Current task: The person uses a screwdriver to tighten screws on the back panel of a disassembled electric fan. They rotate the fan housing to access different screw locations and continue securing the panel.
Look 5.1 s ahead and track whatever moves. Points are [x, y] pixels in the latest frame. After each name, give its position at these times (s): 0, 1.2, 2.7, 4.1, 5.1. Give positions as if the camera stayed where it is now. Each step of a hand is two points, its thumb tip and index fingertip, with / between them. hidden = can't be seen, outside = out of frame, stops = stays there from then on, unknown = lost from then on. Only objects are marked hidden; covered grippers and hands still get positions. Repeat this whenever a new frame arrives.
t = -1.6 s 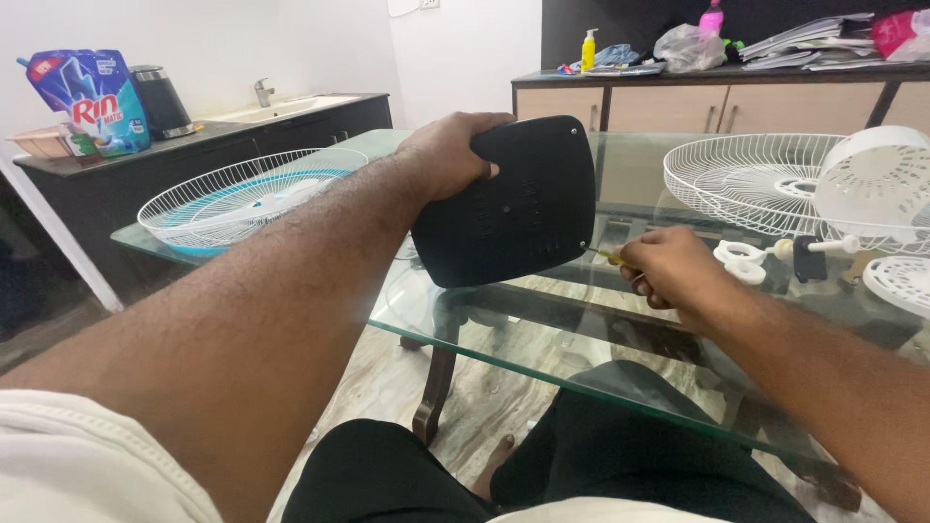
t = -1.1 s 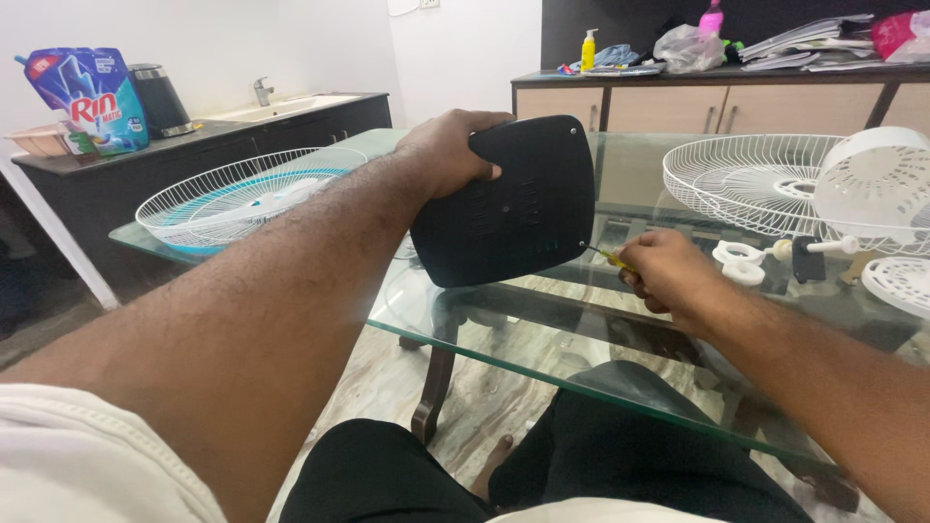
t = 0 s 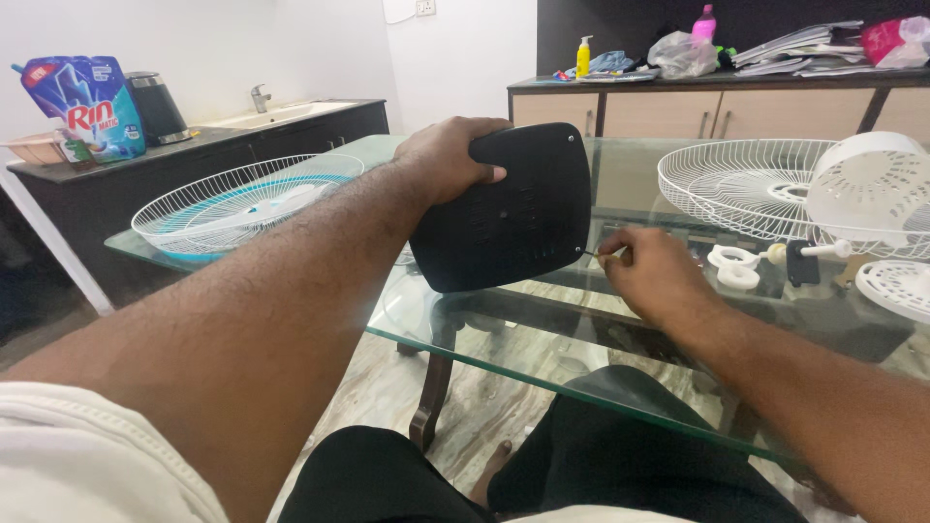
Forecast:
right hand: [606, 264]/[608, 260] [611, 251]/[611, 292] [606, 245]/[609, 264] [602, 258]/[623, 280] [599, 260]/[600, 249]

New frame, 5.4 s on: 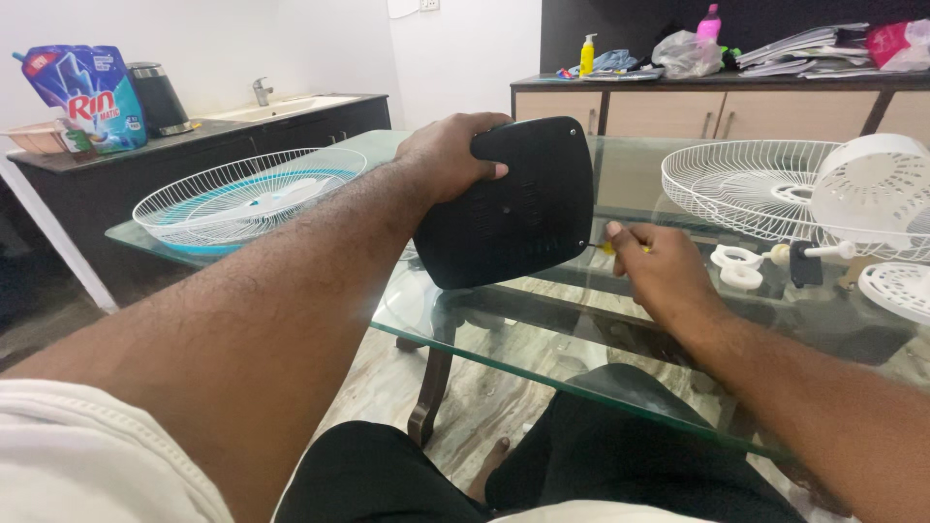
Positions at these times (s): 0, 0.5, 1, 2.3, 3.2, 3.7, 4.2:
right hand: [612, 229]/[610, 256] [601, 262]/[621, 263] [609, 254]/[625, 269] [603, 258]/[623, 261] [611, 243]/[624, 248] [606, 249]/[622, 255] [605, 237]/[610, 255]

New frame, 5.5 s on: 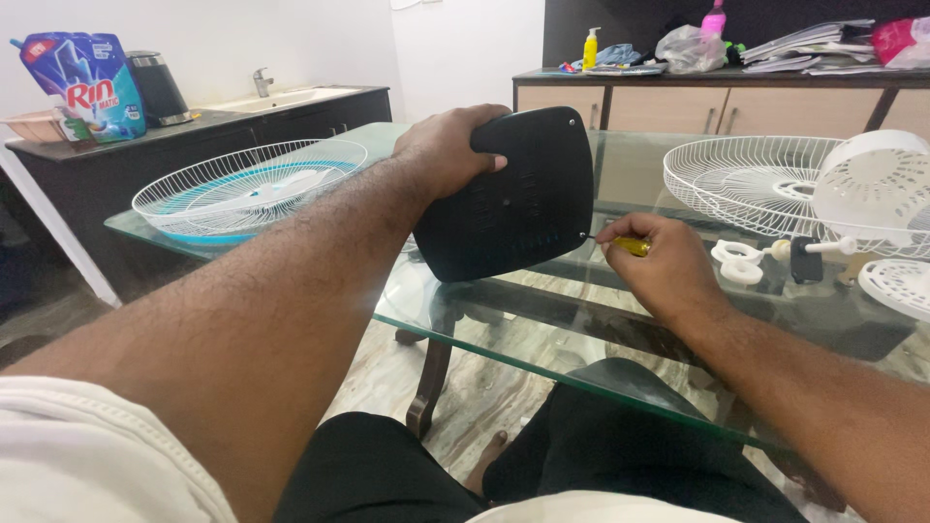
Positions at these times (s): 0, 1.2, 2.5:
yellow-handled screwdriver: [619, 241] [627, 246] [600, 233]
right hand: [606, 250]/[605, 245] [582, 234]/[595, 250] [577, 240]/[587, 252]

